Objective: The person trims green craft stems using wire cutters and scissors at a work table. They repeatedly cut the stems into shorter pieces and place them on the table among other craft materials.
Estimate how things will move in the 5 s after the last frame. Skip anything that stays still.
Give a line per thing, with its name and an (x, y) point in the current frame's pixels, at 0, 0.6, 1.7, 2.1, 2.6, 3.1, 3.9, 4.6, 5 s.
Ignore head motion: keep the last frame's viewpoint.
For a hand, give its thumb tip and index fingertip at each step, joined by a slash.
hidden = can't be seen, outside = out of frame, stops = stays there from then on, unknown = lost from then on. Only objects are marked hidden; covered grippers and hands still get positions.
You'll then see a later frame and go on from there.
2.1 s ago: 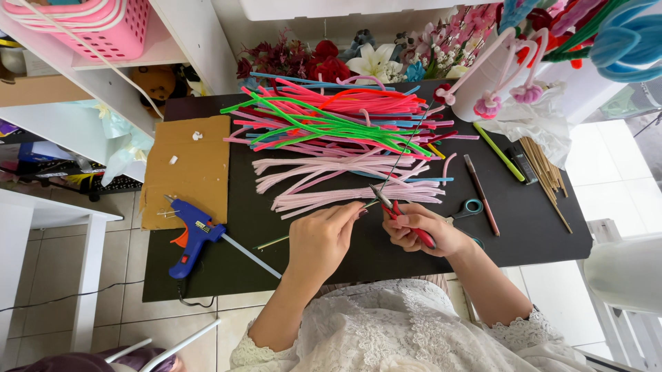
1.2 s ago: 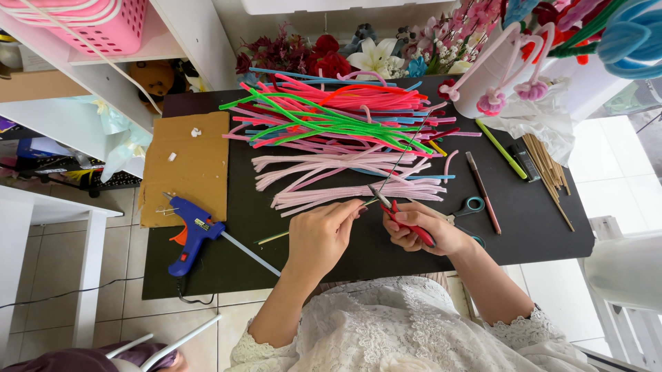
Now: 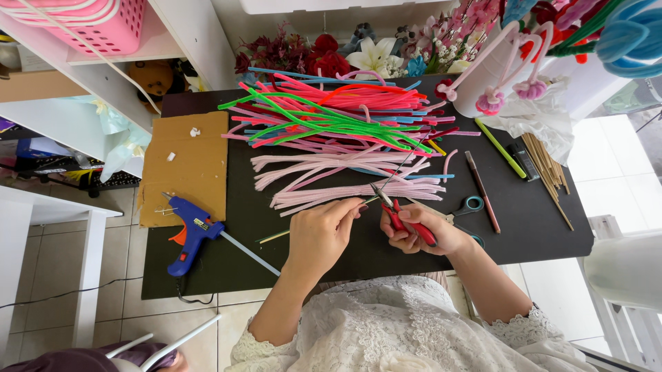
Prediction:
red-handled wire cutters: (396, 214) (394, 214) (397, 206) (400, 217) (378, 199) (382, 208) (374, 214) (375, 199) (372, 190)
thin green wire stem: (380, 189) (379, 189) (383, 190) (386, 198) (364, 188) (370, 192) (363, 195) (362, 187) (358, 183)
left hand: (356, 207)/(362, 208) (354, 206)/(360, 207) (361, 208)/(366, 205) (360, 214)/(371, 216) (337, 200)/(350, 194) (343, 206)/(359, 201) (336, 209)/(348, 207) (347, 195)/(355, 192) (344, 191)/(349, 187)
right hand: (400, 215)/(389, 235) (400, 216)/(390, 237) (380, 213)/(400, 223) (375, 232)/(392, 238) (369, 195)/(378, 202) (362, 208)/(378, 221) (353, 223)/(373, 232) (367, 194)/(371, 201) (371, 190)/(377, 191)

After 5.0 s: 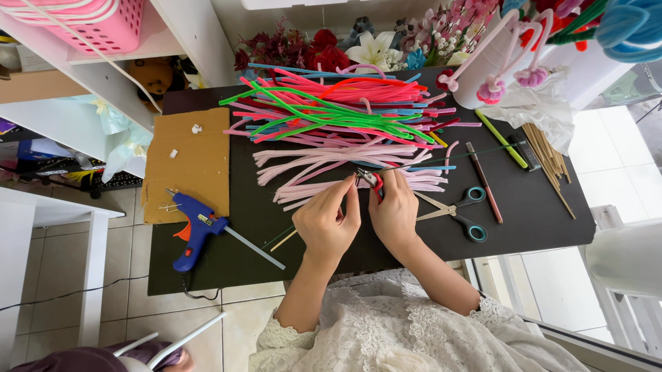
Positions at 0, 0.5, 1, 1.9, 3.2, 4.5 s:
red-handled wire cutters: (374, 183) (379, 212) (376, 219) (388, 196) (375, 197) (385, 181)
thin green wire stem: (361, 176) (368, 191) (369, 193) (385, 170) (378, 183) (378, 168)
wooden skewer: (287, 239) (271, 236) (275, 235) (359, 249) stops
left hand: (348, 183)/(353, 178) (349, 204)/(358, 204) (349, 205)/(360, 205) (417, 230)/(363, 183) (404, 202)/(376, 183) (367, 168)/(372, 170)
right hand: (374, 182)/(380, 184) (354, 234)/(379, 233) (350, 247)/(374, 244) (389, 177)/(367, 203) (378, 188)/(365, 205) (395, 163)/(382, 199)

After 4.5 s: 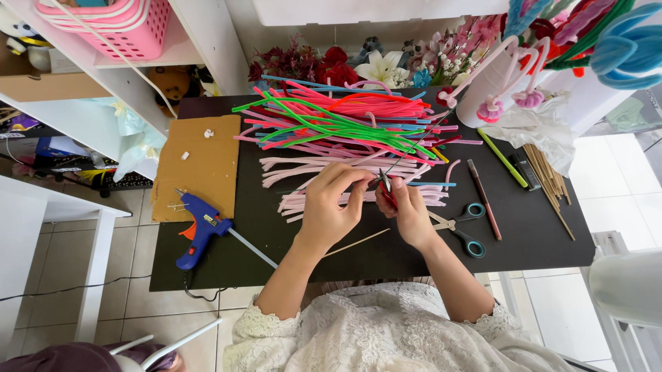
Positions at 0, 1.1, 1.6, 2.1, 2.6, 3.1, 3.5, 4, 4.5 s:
red-handled wire cutters: (387, 190) (382, 195) (378, 206) (373, 199) (374, 184) (380, 180) (374, 187) (381, 206) (398, 218)
thin green wire stem: (381, 177) (376, 184) (377, 192) (370, 183) (367, 175) (361, 172) (362, 178) (359, 180) (378, 192)
left hand: (369, 176)/(374, 178) (361, 187)/(368, 188) (360, 196)/(365, 198) (352, 188)/(356, 190) (353, 180)/(359, 182) (350, 179)/(355, 178) (348, 186)/(354, 185) (345, 192)/(350, 189) (360, 195)/(365, 197)
right hand: (397, 174)/(383, 208) (390, 188)/(383, 209) (365, 207)/(369, 226) (381, 186)/(373, 216) (376, 184)/(376, 198) (368, 182)/(387, 191) (372, 183)/(387, 209) (380, 184)/(371, 215) (416, 211)/(396, 226)

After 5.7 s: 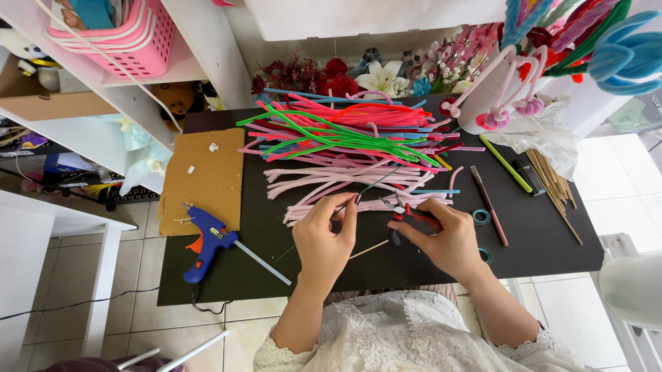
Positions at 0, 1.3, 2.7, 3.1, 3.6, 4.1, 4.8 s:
red-handled wire cutters: (410, 215) (399, 201) (397, 199) (397, 199) (394, 196) stops
thin green wire stem: (362, 191) (372, 191) stops
left hand: (352, 201)/(355, 198) (361, 202)/(364, 201) stops
right hand: (394, 227)/(416, 217) (393, 208)/(406, 201) (393, 206)/(404, 199) (394, 205)/(404, 198) (391, 211)/(404, 197) (386, 207)/(407, 196) (386, 207)/(406, 205)

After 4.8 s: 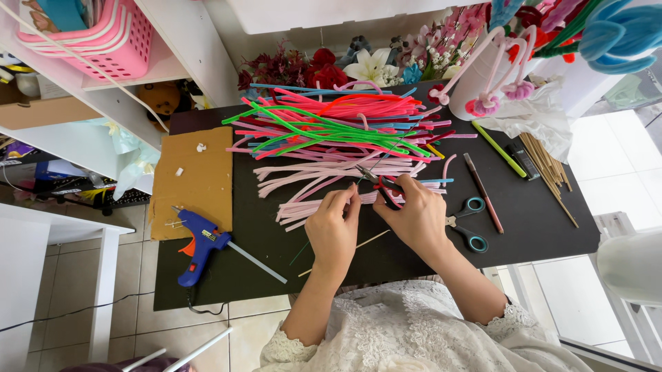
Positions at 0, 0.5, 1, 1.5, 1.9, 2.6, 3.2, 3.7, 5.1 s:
red-handled wire cutters: (383, 186) (385, 186) (383, 187) (381, 187) (384, 186) (388, 189) (381, 186) (372, 194) (383, 195)
left hand: (353, 193)/(356, 193) (355, 191)/(359, 193) (356, 191)/(358, 193) (355, 193)/(356, 192) (357, 191)/(360, 191) (360, 192)/(365, 188) (386, 219)/(349, 191) (398, 200)/(379, 178) (360, 201)/(358, 200)
right hand: (378, 200)/(397, 196) (381, 201)/(399, 196) (379, 200)/(395, 195) (381, 200)/(391, 192) (382, 195)/(386, 189) (375, 203)/(389, 209) (366, 204)/(373, 203) (361, 204)/(367, 202) (380, 196)/(381, 195)

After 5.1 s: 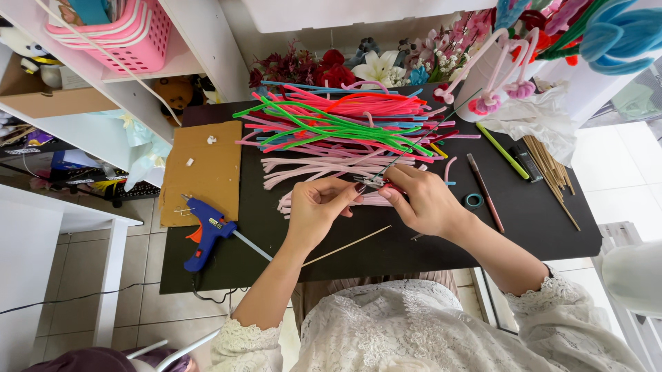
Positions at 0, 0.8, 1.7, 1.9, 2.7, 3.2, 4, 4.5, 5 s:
red-handled wire cutters: (387, 187) (373, 169) (364, 182) (370, 203) (427, 235) (483, 198) (429, 184) (390, 204) (393, 212)
thin green wire stem: (368, 182) (351, 165) (345, 175) (348, 188) (168, 215) (207, 201) (269, 178) (352, 172) (358, 174)
left hand: (364, 190)/(362, 190) (350, 168)/(349, 170) (340, 182)/(344, 182) (337, 194)/(344, 193) (164, 230)/(158, 216) (106, 265)/(94, 252) (256, 205)/(260, 195) (334, 191)/(340, 181) (341, 193)/(346, 183)
right hand: (383, 186)/(385, 187) (364, 175)/(383, 159) (365, 186)/(365, 191) (374, 199)/(368, 205) (431, 259)/(449, 235) (479, 214)/(489, 213) (427, 205)/(432, 190) (394, 201)/(382, 220) (394, 209)/(392, 226)

